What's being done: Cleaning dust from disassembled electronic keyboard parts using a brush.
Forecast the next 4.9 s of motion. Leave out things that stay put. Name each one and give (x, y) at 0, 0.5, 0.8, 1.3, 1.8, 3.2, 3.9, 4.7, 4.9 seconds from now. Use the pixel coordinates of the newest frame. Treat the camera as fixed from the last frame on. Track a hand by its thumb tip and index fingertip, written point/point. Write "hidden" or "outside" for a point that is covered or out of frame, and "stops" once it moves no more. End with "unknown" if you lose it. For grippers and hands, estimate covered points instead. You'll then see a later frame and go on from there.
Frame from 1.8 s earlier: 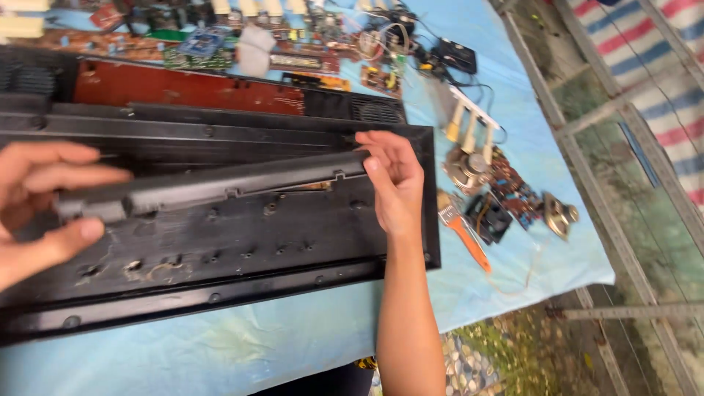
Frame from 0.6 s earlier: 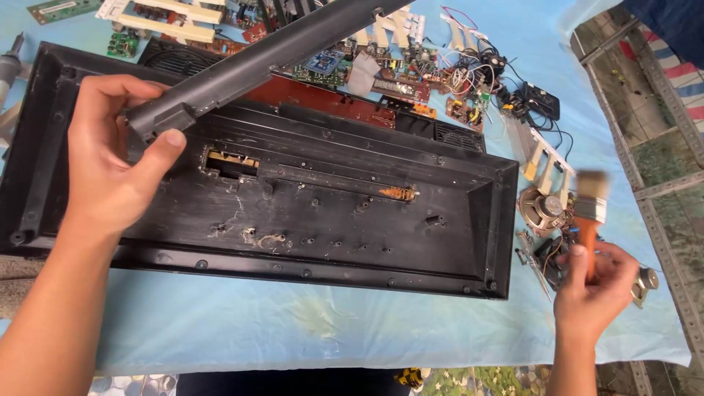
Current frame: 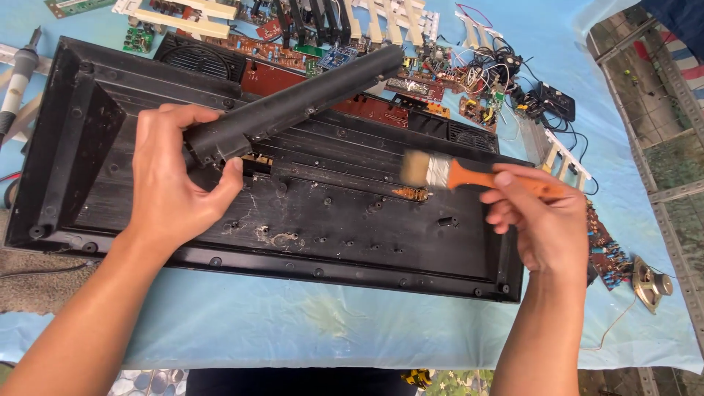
long black plastic battery cover: (295, 105) (281, 89) (274, 83) (273, 81) (257, 68) (235, 59) (238, 54) (247, 53) (232, 47)
orange-handled paintbrush: (473, 178) (413, 183) (413, 183) (456, 198) (373, 166) (383, 170) (254, 122) (296, 136) (225, 131)
left hand: (234, 161)/(211, 118) (220, 152)/(191, 111) (214, 149)/(181, 108) (214, 149)/(179, 110) (195, 143)/(159, 101) (181, 141)/(135, 99) (180, 138)/(134, 95) (183, 140)/(135, 99) (174, 137)/(125, 98)
right hand: (499, 175)/(494, 171) (436, 165)/(432, 174) (419, 172)/(418, 196) (455, 188)/(458, 215) (390, 156)/(394, 178) (376, 157)/(400, 188) (250, 118)/(268, 142) (300, 103)/(308, 141) (226, 121)/(222, 127)

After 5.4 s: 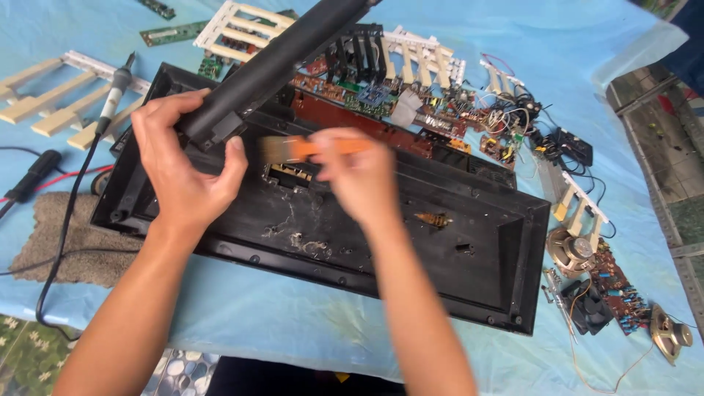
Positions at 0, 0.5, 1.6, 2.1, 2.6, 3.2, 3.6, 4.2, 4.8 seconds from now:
long black plastic battery cover: (277, 64) (276, 77) (376, 99) (374, 91) (388, 107) (383, 152) (379, 168) (374, 166) (370, 165)
orange-handled paintbrush: (311, 148) (465, 200) (423, 165) (400, 174) (462, 141) (456, 163) (496, 160) (494, 155) (477, 171)
left hand: (233, 136)/(200, 106) (237, 139)/(202, 110) (292, 182)/(309, 150) (310, 194)/(310, 148) (305, 197)/(315, 157) (302, 200)/(321, 172) (304, 198)/(327, 175) (301, 200)/(322, 177) (297, 199)/(318, 177)
right hand: (330, 143)/(322, 143) (474, 189)/(465, 201) (443, 179)/(431, 168) (410, 187)/(395, 184) (480, 159)/(462, 152) (483, 168)/(466, 165) (513, 164)/(497, 160) (525, 168)/(508, 162) (489, 173)/(477, 165)

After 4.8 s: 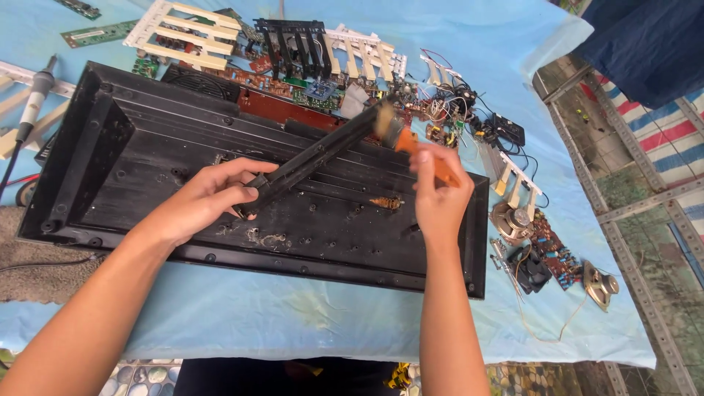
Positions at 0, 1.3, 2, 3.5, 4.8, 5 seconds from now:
long black plastic battery cover: (319, 152) (316, 154) (313, 155) (318, 146) (320, 83) (316, 92)
orange-handled paintbrush: (416, 148) (439, 141) (377, 167) (366, 172) (338, 203) (374, 183)
left hand: (248, 190)/(269, 168) (242, 187)/(261, 165) (247, 190)/(269, 167) (248, 198)/(267, 168) (254, 191)/(264, 147) (254, 190)/(266, 147)
right hand: (426, 149)/(416, 143) (449, 150)/(438, 146) (412, 167)/(403, 163) (373, 182)/(363, 180) (355, 211)/(346, 204) (381, 203)/(373, 192)

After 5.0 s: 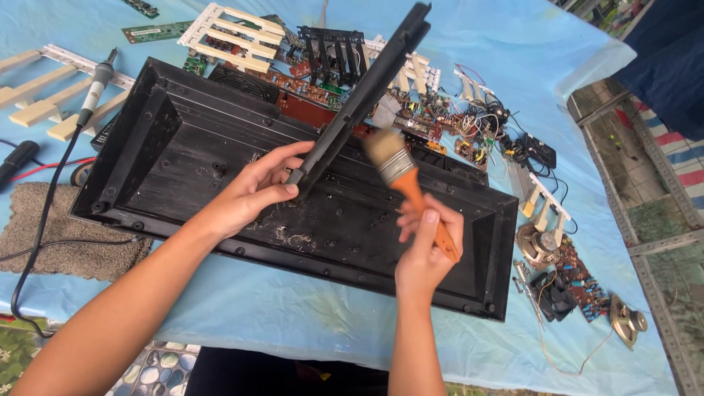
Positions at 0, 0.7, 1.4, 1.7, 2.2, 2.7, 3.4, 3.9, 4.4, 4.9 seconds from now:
long black plastic battery cover: (361, 99) (365, 112) (386, 149) (381, 149) (383, 151) (373, 122) (394, 150) (393, 175) (396, 186) (395, 192)
orange-handled paintbrush: (410, 191) (413, 204) (479, 209) (388, 231) (376, 229) (394, 232) (411, 231) (443, 222) (528, 211) (572, 221)
left hand: (293, 188)/(307, 148) (292, 185)/(314, 149) (300, 202)/(332, 170) (303, 205)/(329, 175) (304, 215)/(332, 179) (300, 209)/(324, 165) (303, 218)/(334, 180) (297, 213)/(329, 185) (300, 219)/(334, 194) (297, 217)/(332, 195)
right hand: (416, 212)/(408, 200) (430, 217)/(420, 211) (514, 227)/(499, 221) (437, 238)/(423, 239) (402, 246)/(393, 236) (412, 249)/(404, 243) (447, 244)/(436, 237) (511, 235)/(489, 232) (569, 250)/(552, 234) (590, 254)/(571, 236)

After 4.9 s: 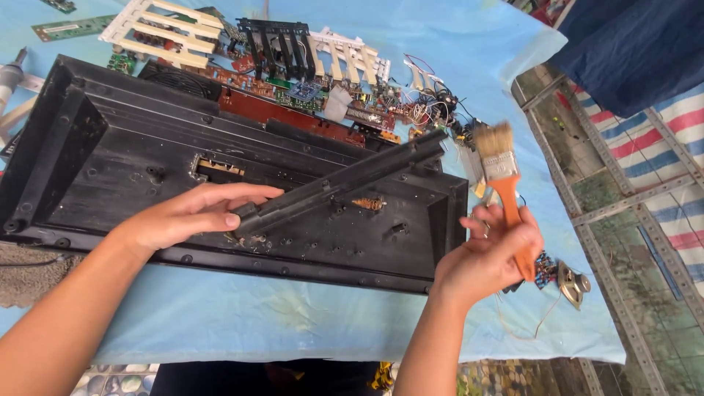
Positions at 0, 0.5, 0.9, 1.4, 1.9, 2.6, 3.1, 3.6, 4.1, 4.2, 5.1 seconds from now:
long black plastic battery cover: (341, 184) (335, 180) (335, 184) (333, 185) (331, 180) (331, 174) (324, 164) (323, 159) (327, 163) (325, 162) (325, 133)
orange-handled paintbrush: (507, 198) (464, 205) (474, 200) (449, 202) (423, 196) (388, 203) (362, 208) (361, 209) (357, 217) (375, 217) (330, 234)
left hand: (237, 219)/(277, 193) (236, 214)/(274, 188) (240, 216)/(276, 192) (238, 216)/(274, 192) (240, 217)/(275, 192) (240, 216)/(273, 190) (239, 213)/(271, 185) (239, 212)/(269, 181) (240, 211)/(271, 183) (240, 211)/(270, 184) (247, 214)/(269, 174)
right hand: (524, 227)/(508, 212) (502, 224)/(490, 212) (495, 223)/(485, 209) (481, 224)/(470, 211) (458, 208)/(445, 200) (431, 205)/(422, 204) (398, 215)/(390, 211) (388, 223)/(390, 211) (389, 228)/(385, 219) (393, 228)/(379, 228) (347, 233)/(338, 233)

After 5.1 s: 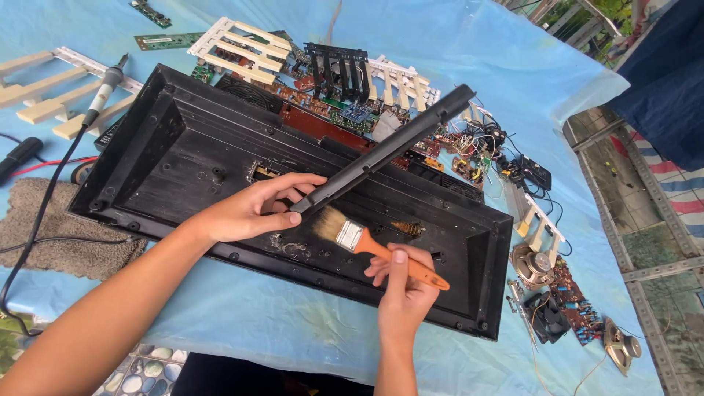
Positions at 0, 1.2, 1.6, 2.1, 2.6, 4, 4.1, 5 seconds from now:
long black plastic battery cover: (385, 152) (392, 141) (395, 154) (388, 148) (388, 152) (393, 169) (396, 175) (388, 153)
orange-handled paintbrush: (376, 249) (387, 222) (475, 194) (372, 229) (343, 254) (480, 198) (542, 187) (364, 232)
right hand: (393, 250)/(383, 249) (410, 232)/(400, 224) (489, 204)/(479, 196) (391, 237)/(382, 232) (367, 255)/(356, 250) (506, 210)/(476, 214) (563, 203)/(542, 193) (389, 236)/(377, 234)

